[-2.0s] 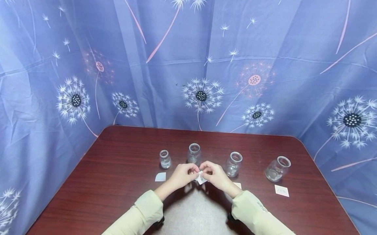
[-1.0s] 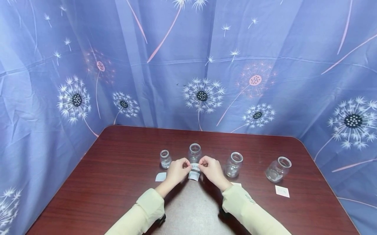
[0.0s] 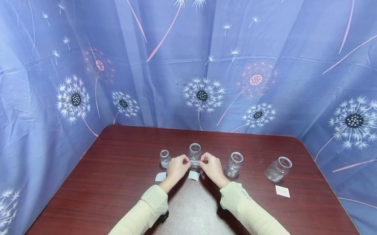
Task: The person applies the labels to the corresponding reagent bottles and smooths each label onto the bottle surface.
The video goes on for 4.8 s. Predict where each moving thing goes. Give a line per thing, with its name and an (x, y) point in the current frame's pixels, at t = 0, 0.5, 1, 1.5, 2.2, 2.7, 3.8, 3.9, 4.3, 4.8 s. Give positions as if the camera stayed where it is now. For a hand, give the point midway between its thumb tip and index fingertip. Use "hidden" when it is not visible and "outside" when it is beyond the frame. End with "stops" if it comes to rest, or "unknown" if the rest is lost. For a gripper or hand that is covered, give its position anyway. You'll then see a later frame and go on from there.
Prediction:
left hand: (192, 163) (191, 159) (196, 154) (194, 154) (194, 155) (194, 156) (193, 155) (194, 155) (211, 164) (229, 180)
right hand: (202, 162) (203, 161) (199, 155) (199, 154) (201, 154) (200, 155) (208, 154) (210, 155) (222, 167) (237, 182)

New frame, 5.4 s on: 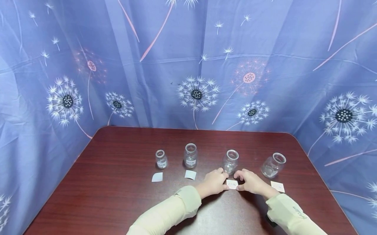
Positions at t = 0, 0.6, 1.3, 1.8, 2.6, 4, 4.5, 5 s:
white printed label: (232, 185) (232, 185) (233, 184) (233, 185) (230, 173) (231, 177) stops
left hand: (230, 184) (230, 185) (229, 185) (230, 185) (228, 172) stops
right hand: (238, 184) (238, 185) (238, 186) (239, 184) (236, 178) (234, 173) stops

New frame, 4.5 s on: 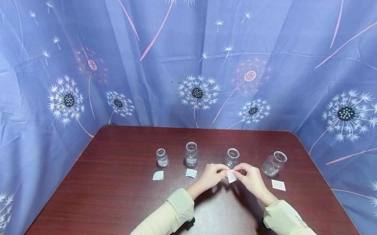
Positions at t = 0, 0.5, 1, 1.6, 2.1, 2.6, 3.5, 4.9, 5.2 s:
white printed label: (232, 176) (231, 177) (232, 177) (232, 176) (231, 176) (232, 177) (230, 175) (238, 171) (238, 171)
left hand: (230, 172) (230, 174) (229, 173) (229, 173) (229, 173) (230, 173) (227, 172) (224, 175) (224, 179)
right hand: (236, 172) (236, 173) (235, 173) (236, 172) (237, 172) (238, 174) (236, 175) (244, 169) (244, 170)

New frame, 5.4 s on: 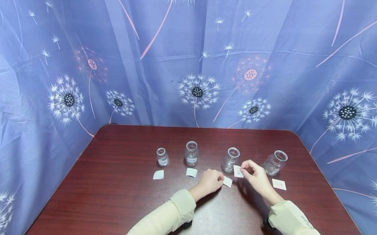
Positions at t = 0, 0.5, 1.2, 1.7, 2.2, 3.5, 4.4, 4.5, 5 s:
white printed label: (238, 171) (235, 176) (233, 179) (232, 172) (233, 169) stops
left hand: (224, 181) (227, 173) (231, 176) (230, 171) (230, 168) (228, 166) (227, 166) (227, 164) (232, 158)
right hand: (243, 169) (239, 174) (236, 174) (240, 171) (239, 168) (240, 166) (235, 159) stops

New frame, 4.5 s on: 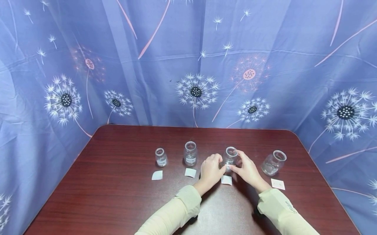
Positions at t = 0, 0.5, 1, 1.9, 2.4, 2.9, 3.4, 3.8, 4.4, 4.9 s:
left hand: (226, 164) (231, 158) (230, 158) (228, 160) (230, 161) (230, 161) (230, 159) (229, 158) (224, 167) (241, 183)
right hand: (234, 159) (234, 160) (237, 160) (236, 161) (235, 162) (237, 161) (238, 158) (239, 157) (254, 153) (277, 167)

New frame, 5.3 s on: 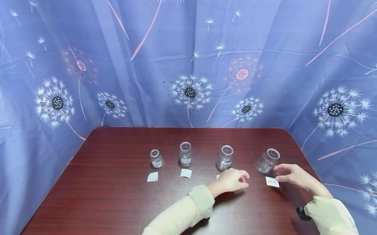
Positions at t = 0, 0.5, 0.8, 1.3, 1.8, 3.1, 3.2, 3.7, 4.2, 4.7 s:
left hand: (251, 182) (267, 183) (273, 186) (271, 191) (271, 194) (268, 189) stops
right hand: (277, 174) (276, 180) (276, 182) (276, 184) (277, 185) (274, 189) (274, 189) (274, 190) (275, 190) (277, 186)

